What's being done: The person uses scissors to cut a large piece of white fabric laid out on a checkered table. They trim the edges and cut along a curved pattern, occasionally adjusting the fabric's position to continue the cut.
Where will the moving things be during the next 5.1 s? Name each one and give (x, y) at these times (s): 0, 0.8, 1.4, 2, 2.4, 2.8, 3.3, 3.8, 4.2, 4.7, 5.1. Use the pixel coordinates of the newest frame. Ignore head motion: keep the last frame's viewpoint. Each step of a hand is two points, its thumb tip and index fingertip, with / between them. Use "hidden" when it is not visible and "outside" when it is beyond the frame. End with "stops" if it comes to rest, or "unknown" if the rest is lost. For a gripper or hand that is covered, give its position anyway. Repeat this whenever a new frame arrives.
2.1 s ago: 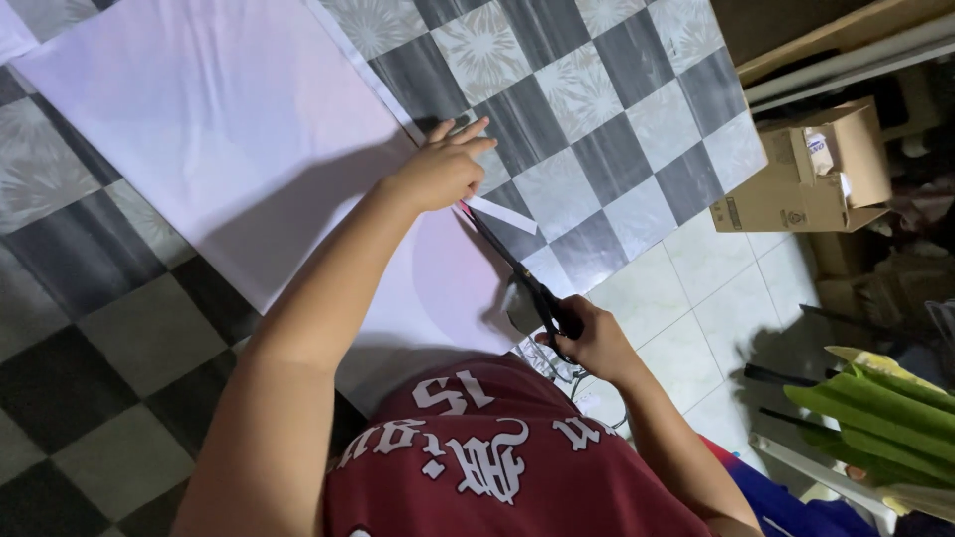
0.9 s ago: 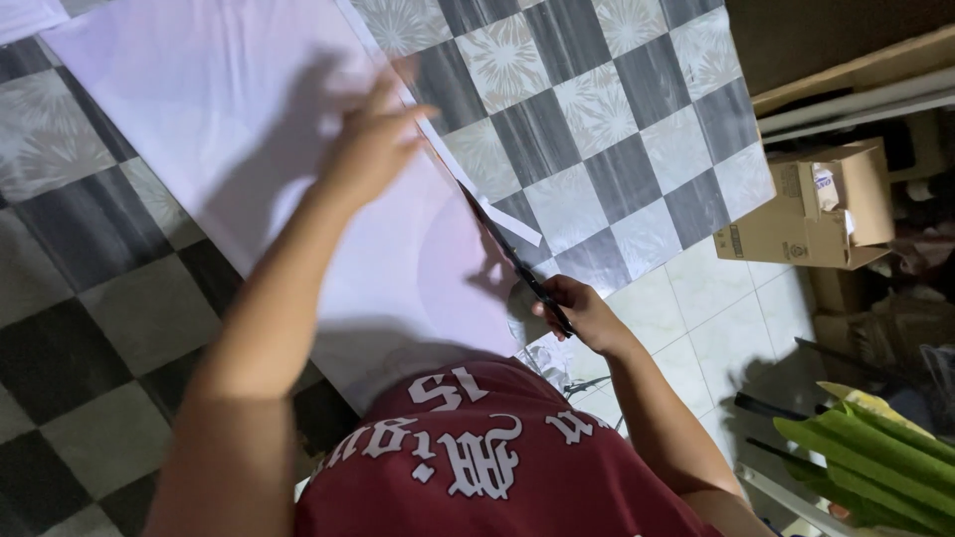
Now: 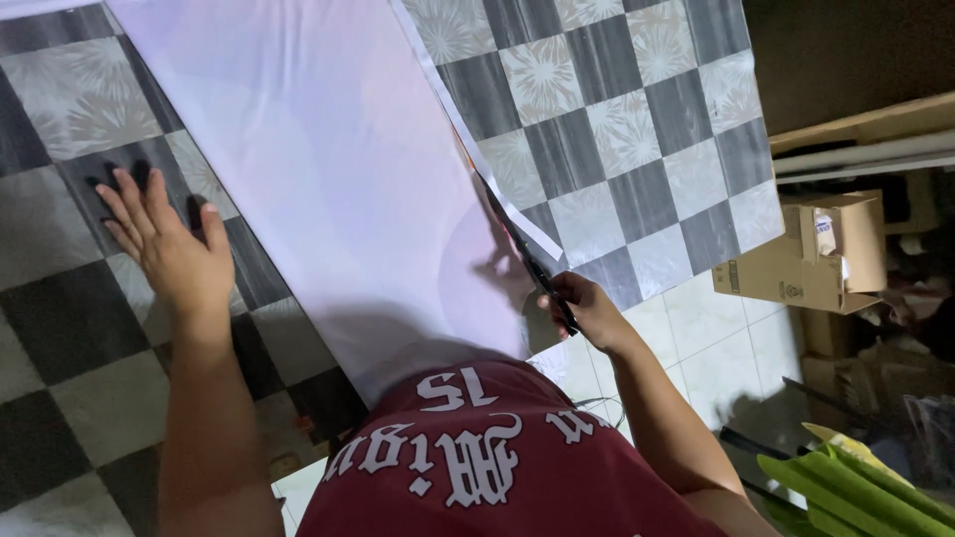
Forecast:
black scissors: (527, 257) (519, 241) (512, 230) (508, 228) (496, 210) (501, 214) (495, 199) (491, 195) (483, 177) (485, 175) (476, 161)
right hand: (539, 302)/(545, 298) (529, 287)/(538, 286) (518, 278)/(529, 275) (518, 266)/(522, 270) (506, 253)/(518, 256) (515, 256)/(518, 259) (500, 242)/(513, 245) (498, 239)/(509, 241) (484, 232)/(509, 227) (492, 235)/(507, 220) (481, 220)/(502, 203)

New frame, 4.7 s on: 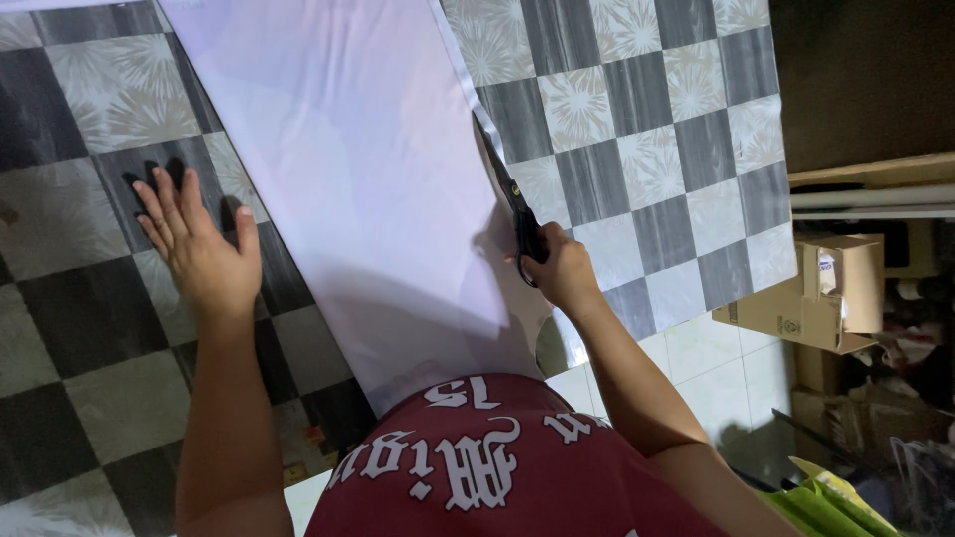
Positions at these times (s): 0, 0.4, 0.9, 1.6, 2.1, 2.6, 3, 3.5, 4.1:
black scissors: (516, 200) (509, 186) (515, 191) (503, 172) (501, 175) (492, 155) (494, 156) (483, 135) (481, 126)
right hand: (519, 260)/(534, 246) (509, 244)/(530, 228) (517, 225)/(529, 236) (503, 204)/(523, 218) (499, 210)/(516, 216) (492, 185)/(506, 199) (495, 188)/(502, 198) (482, 164)/(500, 179) (480, 151)/(496, 170)

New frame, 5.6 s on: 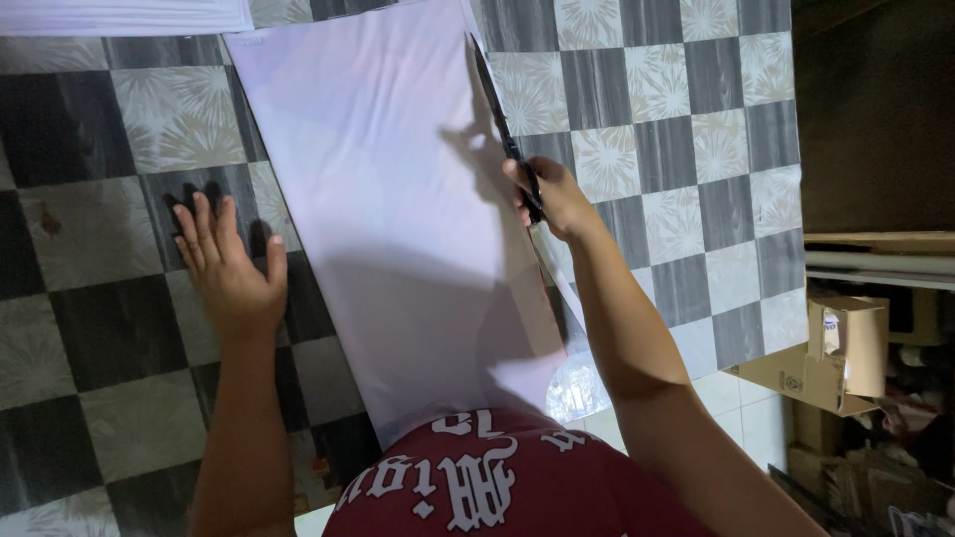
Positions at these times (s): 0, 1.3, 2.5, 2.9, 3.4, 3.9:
black scissors: (509, 142) (499, 107) (502, 86) (546, 233) (673, 474) (722, 393)
thin white fabric strip: (546, 254) (546, 254) (543, 223) (613, 416) (614, 404) hidden
left hand: (272, 238)/(224, 200) (277, 237)/(226, 200) (278, 239)/(229, 198) (278, 241)/(240, 205) (287, 253)/(253, 220) (428, 351)/(425, 308)
right hand: (506, 163)/(517, 181) (486, 120)/(501, 148) (489, 124)/(512, 130) (563, 288)/(576, 260) (646, 518)/(671, 504) (692, 421)/(726, 415)

